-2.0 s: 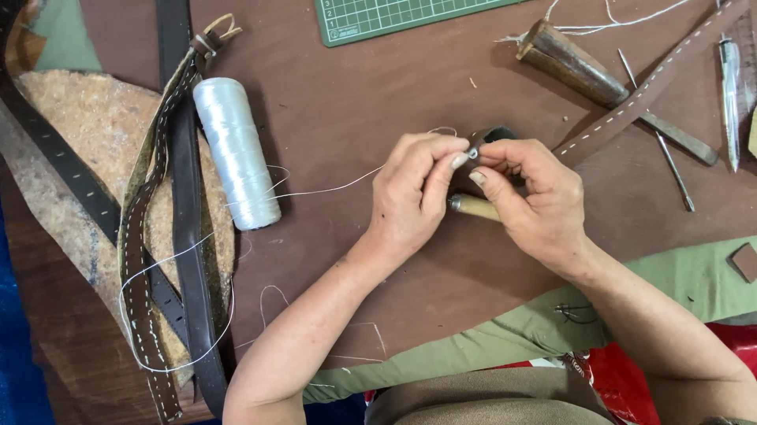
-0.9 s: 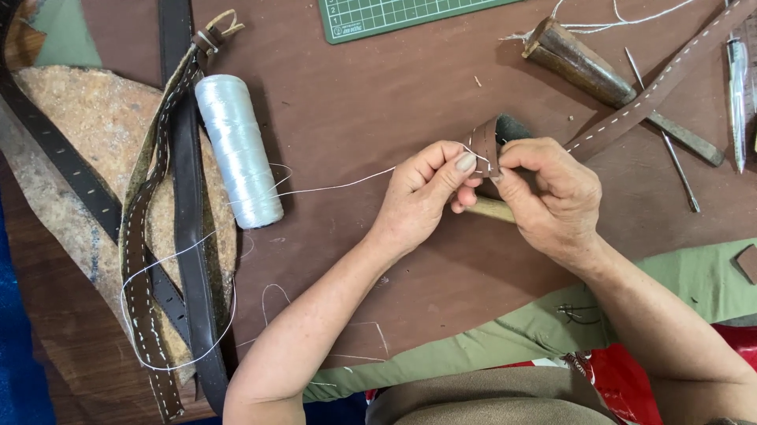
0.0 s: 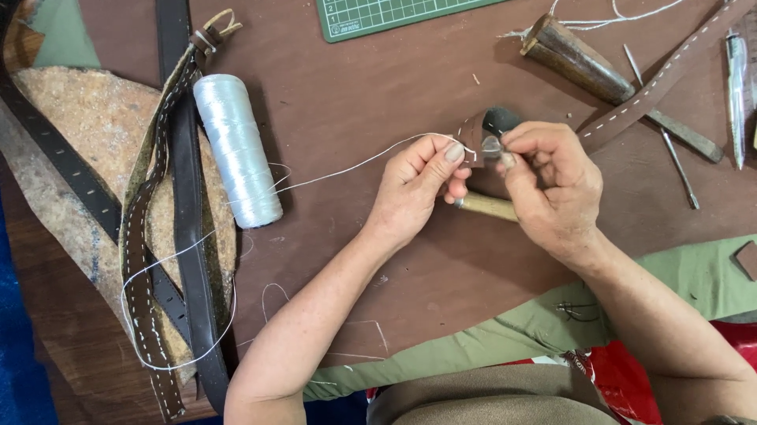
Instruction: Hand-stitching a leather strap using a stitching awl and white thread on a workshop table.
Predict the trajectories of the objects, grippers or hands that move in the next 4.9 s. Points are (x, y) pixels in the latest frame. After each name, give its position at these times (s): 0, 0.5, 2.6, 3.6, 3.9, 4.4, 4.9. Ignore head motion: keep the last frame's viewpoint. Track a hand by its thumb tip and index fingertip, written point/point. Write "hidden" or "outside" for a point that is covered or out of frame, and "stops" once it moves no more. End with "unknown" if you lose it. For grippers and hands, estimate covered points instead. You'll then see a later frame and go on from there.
brown leather strap with white stitching: (600, 130) (597, 134) (599, 143) (594, 140) (592, 146) (580, 152) (580, 148)
wooden-handled stitching awl: (484, 204) (484, 204) (484, 204) (484, 204) (481, 207) (512, 214) (497, 189)
length of white thread: (296, 185) (294, 191) (616, 199) (655, 215) (638, 214) (632, 197) (639, 197)
left hand: (458, 146)/(467, 161) (459, 150)/(467, 162) (452, 155)/(458, 161) (447, 150)/(440, 126) (437, 143)/(441, 128) (421, 133)/(431, 122) (430, 137)/(440, 128)
right hand: (510, 153)/(515, 146) (492, 167)/(492, 160) (659, 173)/(663, 156) (477, 148)/(471, 164) (465, 217)/(468, 189) (495, 226)/(475, 216) (493, 191)/(466, 179)

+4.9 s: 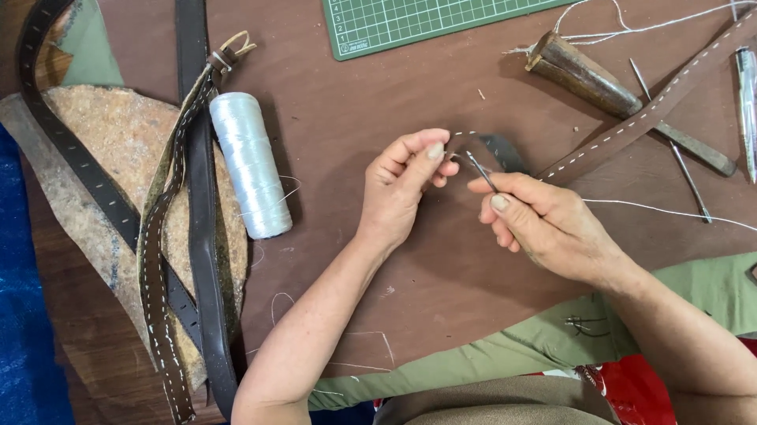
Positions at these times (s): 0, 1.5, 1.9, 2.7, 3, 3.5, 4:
brown leather strap with white stitching: (584, 158) (594, 152) (594, 152) (596, 152) (596, 151) (603, 149) (604, 146)
wooden-handled stitching awl: (502, 198) (524, 237) stops
left hand: (436, 147)/(446, 137) (457, 165)/(463, 145) (456, 165)/(463, 146) (456, 161)/(461, 147) (458, 170)/(470, 158) (464, 175)/(476, 169) (463, 178)/(476, 172)
right hand: (498, 199)/(471, 187) (495, 199)/(472, 172) (493, 199)/(470, 178) (496, 200)/(472, 165) (493, 201)/(471, 169) (490, 197)/(470, 163) (488, 198)/(471, 171)

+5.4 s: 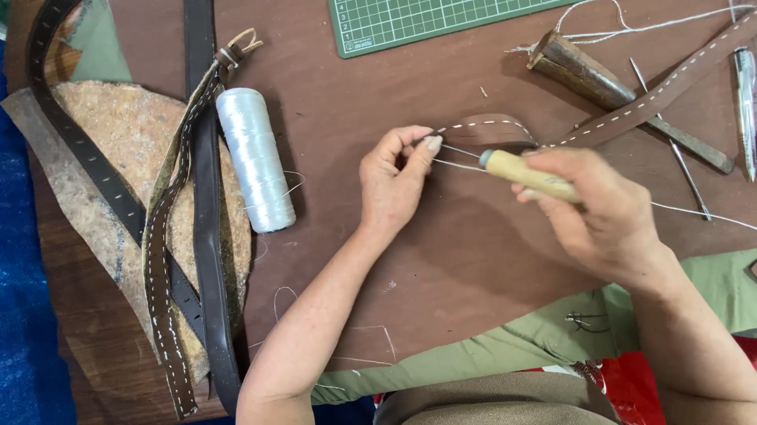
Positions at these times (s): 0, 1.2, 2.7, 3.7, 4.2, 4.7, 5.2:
brown leather strap with white stitching: (589, 135) (593, 128) (606, 122) (658, 112) (605, 141) (637, 125) (662, 106)
wooden-handled stitching awl: (513, 169) (508, 162) (512, 160) (474, 121) (404, 102) (474, 114) (520, 105)
length of white thread: (668, 208) (658, 209) (664, 210) (578, 198) (668, 226) (677, 222) (572, 203)
left hand: (433, 141)/(433, 138) (426, 140)/(428, 139) (433, 144)/(436, 142) (469, 184)/(473, 172) (443, 149)/(450, 152) (471, 184)/(476, 182) (430, 144)/(423, 154)
right hand: (537, 195)/(534, 163) (532, 184)/(537, 159) (527, 160)/(538, 156) (444, 89)/(496, 42) (492, 184)/(478, 174) (498, 123)/(506, 60) (525, 87)/(545, 77)

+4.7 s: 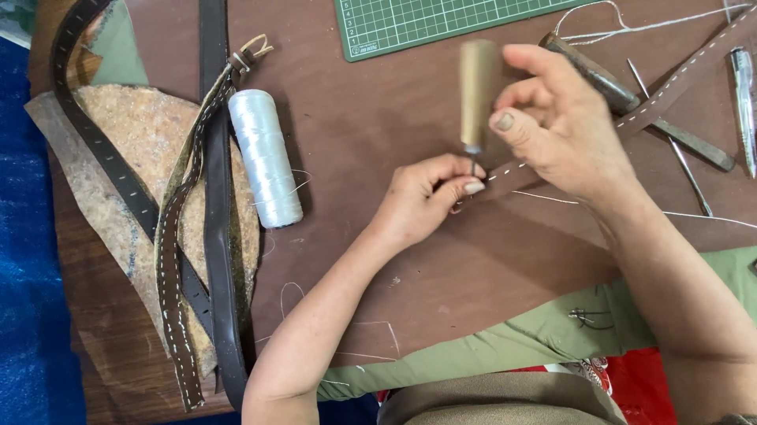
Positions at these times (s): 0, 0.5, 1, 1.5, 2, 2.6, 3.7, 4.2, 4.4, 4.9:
brown leather strap with white stitching: (633, 120) (656, 102) (597, 121) (580, 115) (578, 114) (594, 110) (585, 114) (589, 111) (593, 110) (576, 110)
wooden-handled stitching awl: (475, 112) (519, 101) (480, 145) (472, 145) (468, 145) (482, 142) (472, 155) (479, 144) (476, 136) (339, 74)
length of white thread: (674, 214) (572, 198) (670, 209) (623, 202) (625, 203) (659, 214) (631, 209) (672, 217) (698, 226) (631, 210)
left hand: (472, 181)/(478, 178) (433, 143)/(426, 152) (409, 128)/(408, 131) (396, 126)/(397, 125) (396, 125)/(397, 124) (414, 134)/(416, 129) (404, 133)/(410, 119) (412, 138)/(425, 118) (413, 135)/(420, 120) (382, 116)/(388, 120)
right hand: (498, 118)/(505, 59) (523, 84)/(542, 74) (485, 160)/(485, 131) (471, 156)/(473, 134) (470, 152)/(474, 139) (500, 141)/(505, 137) (484, 162)/(482, 150) (477, 150)/(490, 131) (436, 139)/(460, 122) (464, 151)/(458, 139)

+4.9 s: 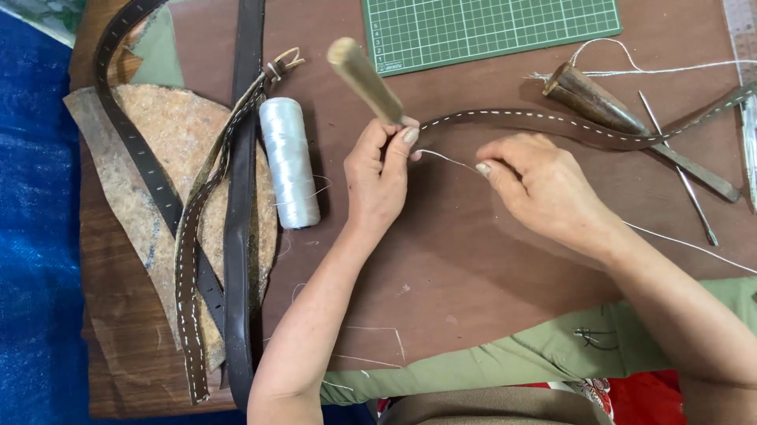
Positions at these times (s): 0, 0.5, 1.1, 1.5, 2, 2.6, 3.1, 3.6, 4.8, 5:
wooden-handled stitching awl: (371, 90) (383, 108) (434, 121) (444, 114) (480, 126) (513, 138) (476, 129) (481, 118) stops
length of white thread: (645, 231) (624, 223) (634, 223) (627, 221) (655, 233) (615, 220) (545, 211) (536, 215) stops
left hand: (409, 130)/(414, 134) (421, 139)/(433, 156) (458, 164)/(467, 184) (462, 173)/(467, 193) (469, 186)/(463, 189) (424, 161)/(426, 157) (408, 150)/(413, 148) (404, 154)/(399, 161) (411, 157)/(411, 163) (413, 156)/(412, 161)
right hand: (484, 167)/(479, 156) (477, 171)/(471, 162) (481, 182)/(477, 164) (476, 186)/(465, 188) (486, 193)/(483, 139) (475, 159)/(482, 134) (458, 149)/(455, 125) (459, 140)/(453, 122) (458, 134)/(456, 120) (457, 130)/(456, 122)

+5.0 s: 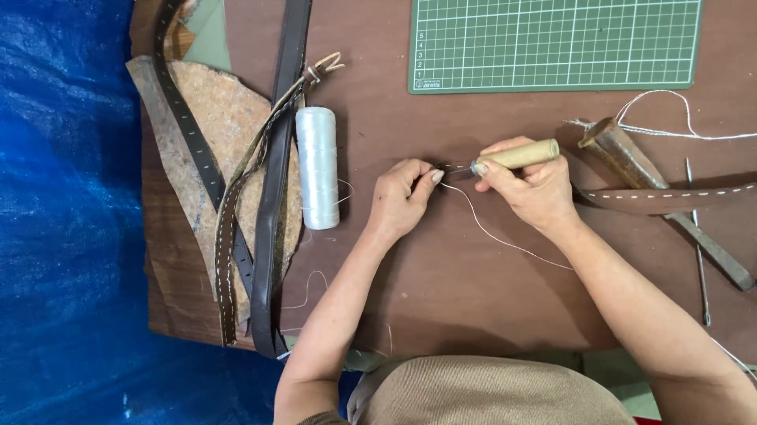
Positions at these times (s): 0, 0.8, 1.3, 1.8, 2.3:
brown leather strap with white stitching: (609, 199) (632, 269) (629, 272) (598, 281) (615, 277)
wooden-handled stitching awl: (507, 158) (540, 204) (538, 241) (458, 284) (475, 292)
length of white thread: (538, 257) (650, 390) (638, 391) (637, 382) (654, 403)
left hand: (436, 174)/(435, 177) (452, 258)/(444, 237) (452, 259)/(458, 246) (464, 276)/(461, 261) (478, 283)/(476, 279)
right hand: (480, 165)/(481, 157) (548, 177)/(521, 204) (545, 241)/(518, 220) (506, 247)/(488, 272) (497, 261)/(494, 281)

